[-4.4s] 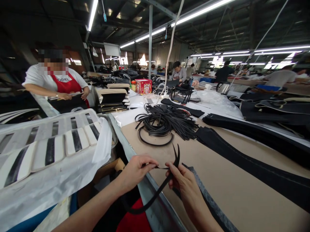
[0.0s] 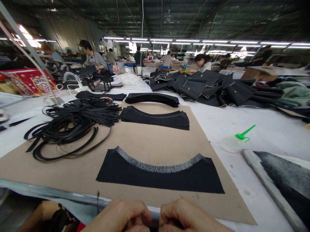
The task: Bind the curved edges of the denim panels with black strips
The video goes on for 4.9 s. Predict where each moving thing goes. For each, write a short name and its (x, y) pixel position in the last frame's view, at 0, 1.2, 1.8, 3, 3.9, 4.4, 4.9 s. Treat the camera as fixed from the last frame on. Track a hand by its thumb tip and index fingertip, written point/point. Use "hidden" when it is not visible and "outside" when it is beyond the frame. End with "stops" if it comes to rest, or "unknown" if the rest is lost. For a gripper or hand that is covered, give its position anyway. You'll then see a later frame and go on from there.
curved black binding strip: (153, 225) (163, 171) (163, 171) (161, 171) (150, 169) stops
left hand: (146, 224)/(151, 230) (152, 168)/(153, 170) (152, 168)/(153, 170) (149, 167)/(150, 163) (154, 181)/(173, 172) (162, 180)/(179, 171) (166, 179)/(181, 171)
right hand: (168, 229)/outside (175, 167)/(178, 175) (175, 167)/(177, 173) (173, 169)/(176, 169) (189, 165)/(190, 167) (188, 165)/(193, 164) (200, 161)/(199, 161)

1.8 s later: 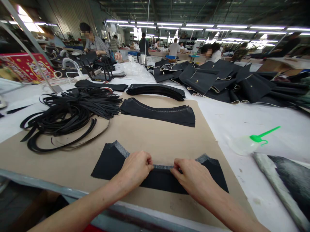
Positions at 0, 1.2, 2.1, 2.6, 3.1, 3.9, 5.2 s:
curved black binding strip: (163, 171) (161, 171) (149, 168) (150, 168) (149, 168) (150, 168) (158, 169)
left hand: (151, 167)/(152, 169) (148, 166)/(149, 162) (153, 181)/(175, 173) (162, 180)/(181, 172) (166, 180)/(183, 173) (169, 180)/(182, 173) (124, 158)/(128, 153)
right hand: (177, 168)/(179, 175) (175, 169)/(177, 170) (193, 167)/(193, 168) (191, 166)/(198, 166) (205, 163)/(204, 162) (204, 162)/(206, 158) (166, 180)/(151, 172)

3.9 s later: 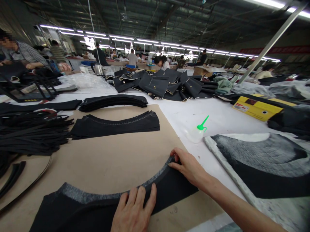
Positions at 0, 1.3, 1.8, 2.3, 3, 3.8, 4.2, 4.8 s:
curved black binding strip: (118, 200) (124, 200) (125, 199) (128, 197) stops
left hand: (142, 202)/(154, 186) (67, 214)/(77, 200) (72, 208)/(73, 207) (78, 201)/(78, 202) (81, 199)/(79, 199) (78, 202)/(70, 209) (72, 204)/(64, 210) (75, 200)/(71, 205)
right hand: (171, 163)/(172, 158) (137, 207)/(117, 206) (134, 210)/(116, 207) (128, 215)/(112, 205) (122, 214)/(109, 205) (115, 216)/(103, 205) (116, 220)/(104, 207) (118, 215)/(105, 204)

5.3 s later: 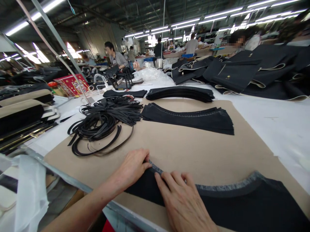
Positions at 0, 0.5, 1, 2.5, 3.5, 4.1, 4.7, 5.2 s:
curved black binding strip: (194, 191) (189, 190) (192, 192) (193, 193) (191, 191) (190, 192) (188, 192) (186, 193)
left hand: (149, 164)/(147, 163) (142, 159)/(141, 161) (143, 160)/(142, 162) (147, 167)/(144, 175) (142, 160)/(139, 162) (139, 159)/(139, 162) (139, 170)/(148, 167) (143, 165)/(149, 158)
right hand: (169, 195)/(158, 176) (165, 194)/(157, 175) (163, 193)/(158, 175) (166, 190)/(157, 178) (167, 192)/(157, 176) (169, 193)/(156, 176) (168, 194)/(156, 177) (160, 183)/(153, 179)

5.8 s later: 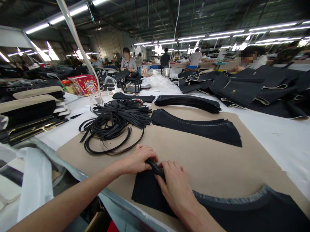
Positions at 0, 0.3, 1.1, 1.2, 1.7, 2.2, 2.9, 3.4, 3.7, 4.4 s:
curved black binding strip: (200, 200) (199, 199) (188, 199) (188, 198) hidden hidden hidden (144, 168) (181, 195) (196, 197)
dark denim panel with curved edge: (200, 213) (199, 211) (191, 207) (194, 206) (169, 201) (168, 202) (168, 203) (169, 203) (192, 204) (198, 210)
left hand: (150, 168)/(156, 165) (150, 167)/(154, 166) (142, 168)/(148, 165) (142, 169)/(148, 165) (141, 172)/(145, 166) (139, 172)/(145, 167) (140, 172)/(145, 168) (139, 172)/(145, 167) (138, 170)/(147, 164) (152, 166)/(157, 164)
right hand: (160, 175)/(159, 171) (160, 173)/(158, 171) (153, 166)/(152, 170) (153, 166)/(152, 170) (152, 166)/(151, 170) (147, 164)/(150, 172) (148, 168)/(150, 173) (160, 178)/(148, 169) (162, 180)/(148, 169) (156, 170)/(156, 166)

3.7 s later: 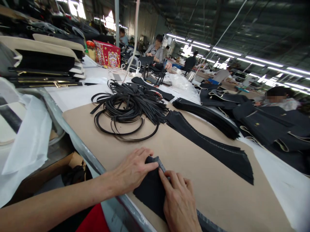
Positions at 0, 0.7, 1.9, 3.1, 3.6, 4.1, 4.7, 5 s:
curved black binding strip: (194, 217) (207, 225) (203, 221) (213, 231) outside outside outside outside
dark denim panel with curved edge: (190, 224) outside outside outside outside outside outside outside
left hand: (148, 167)/(159, 166) (164, 169)/(170, 169) (151, 157)/(163, 169) (162, 176)/(174, 176) (169, 181)/(175, 191) (169, 182)/(176, 191) (164, 189)/(180, 196) (171, 190)/(184, 196)
right hand: (170, 188)/(158, 170) (167, 176)/(167, 171) (171, 187)/(162, 174) (175, 189)/(176, 184) (182, 197)/(179, 196) (183, 199)/(180, 197) (192, 211)/(188, 210) (193, 213)/(187, 212)

